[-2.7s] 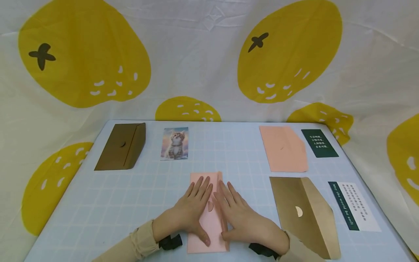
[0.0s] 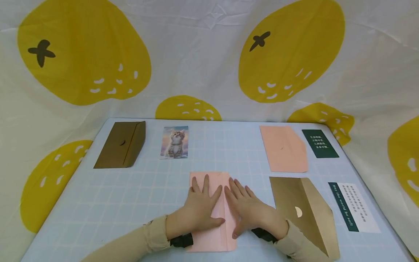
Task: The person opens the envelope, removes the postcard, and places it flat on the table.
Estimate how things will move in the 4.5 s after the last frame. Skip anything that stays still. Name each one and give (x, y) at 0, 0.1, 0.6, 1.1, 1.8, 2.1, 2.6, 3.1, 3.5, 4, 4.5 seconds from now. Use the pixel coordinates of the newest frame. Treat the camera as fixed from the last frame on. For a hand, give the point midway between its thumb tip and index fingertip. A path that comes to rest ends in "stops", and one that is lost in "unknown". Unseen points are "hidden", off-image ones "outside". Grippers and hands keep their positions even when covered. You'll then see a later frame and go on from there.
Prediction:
dark green postcard: hidden hidden hidden hidden hidden hidden hidden hidden hidden (222, 218) (225, 208)

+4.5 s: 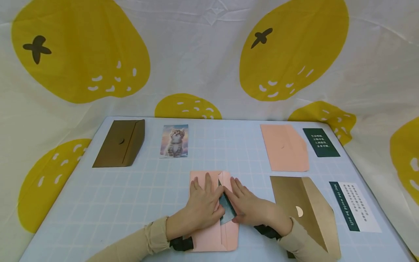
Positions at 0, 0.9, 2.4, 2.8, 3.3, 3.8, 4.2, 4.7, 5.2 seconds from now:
dark green postcard: (226, 208) (226, 206) (226, 207) (228, 208) (228, 209) (229, 209) (230, 210) (236, 212) (237, 212)
right hand: (227, 204) (227, 197) (230, 206) (235, 209) (232, 207) (232, 206) (237, 208) (245, 208) (242, 201)

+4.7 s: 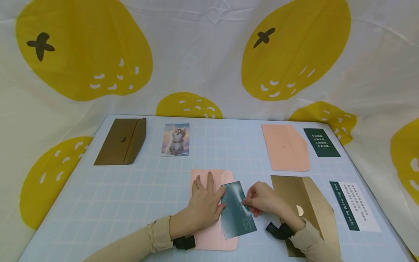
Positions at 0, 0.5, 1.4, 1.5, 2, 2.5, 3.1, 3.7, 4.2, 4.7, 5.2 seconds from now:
pink envelope: (213, 209) (213, 209) (213, 209) (213, 209) (213, 208) (213, 209) (213, 209) (213, 209) (213, 209) (213, 199) (213, 190)
dark green postcard: (237, 210) (238, 210) (244, 207) (243, 208) (242, 209) (243, 209) (248, 209) (254, 209) (258, 210) (257, 204) (255, 193)
left hand: (223, 198) (223, 199) (222, 199) (222, 199) (223, 199) (223, 198) (219, 214) (217, 227) (217, 228) unknown
right hand: (246, 207) (243, 200) (253, 201) (253, 201) (232, 216) (231, 218) unknown

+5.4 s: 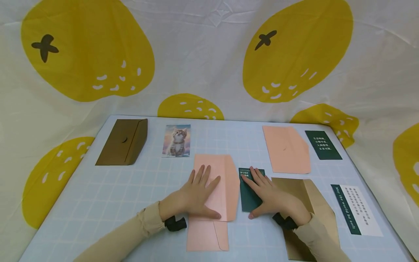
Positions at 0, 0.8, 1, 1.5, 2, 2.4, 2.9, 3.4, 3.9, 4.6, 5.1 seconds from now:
pink envelope: (213, 187) (213, 167) (212, 163) (212, 153) (212, 146) (211, 143) stops
dark green postcard: (254, 190) (250, 171) (249, 166) (247, 156) (246, 149) stops
right hand: (246, 197) (242, 176) (241, 171) (239, 161) (237, 152) (236, 147) (237, 145) (237, 145) (237, 146) (237, 146) (239, 149)

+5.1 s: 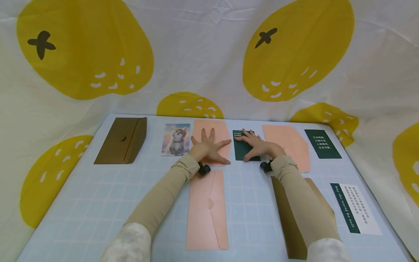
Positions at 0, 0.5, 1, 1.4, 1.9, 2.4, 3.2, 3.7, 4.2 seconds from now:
kitten postcard: (176, 139) (176, 139) (176, 139) (176, 139) (176, 139) (176, 140) (172, 139) (164, 138) (163, 138)
left hand: (229, 151) (228, 152) (226, 148) (200, 140) (176, 143) (186, 141) (179, 138) (170, 136) (189, 160)
right hand: (239, 148) (239, 149) (240, 151) (235, 149) (219, 194) (219, 209) (215, 215) (212, 220) (213, 221)

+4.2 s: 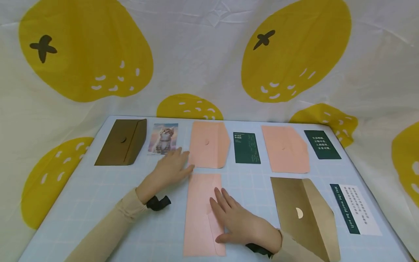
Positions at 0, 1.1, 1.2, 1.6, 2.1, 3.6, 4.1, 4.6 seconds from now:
left hand: (189, 160) (207, 213) (207, 213) unknown
right hand: (212, 222) (209, 222) (210, 221) (210, 221) (214, 220) (226, 214) stops

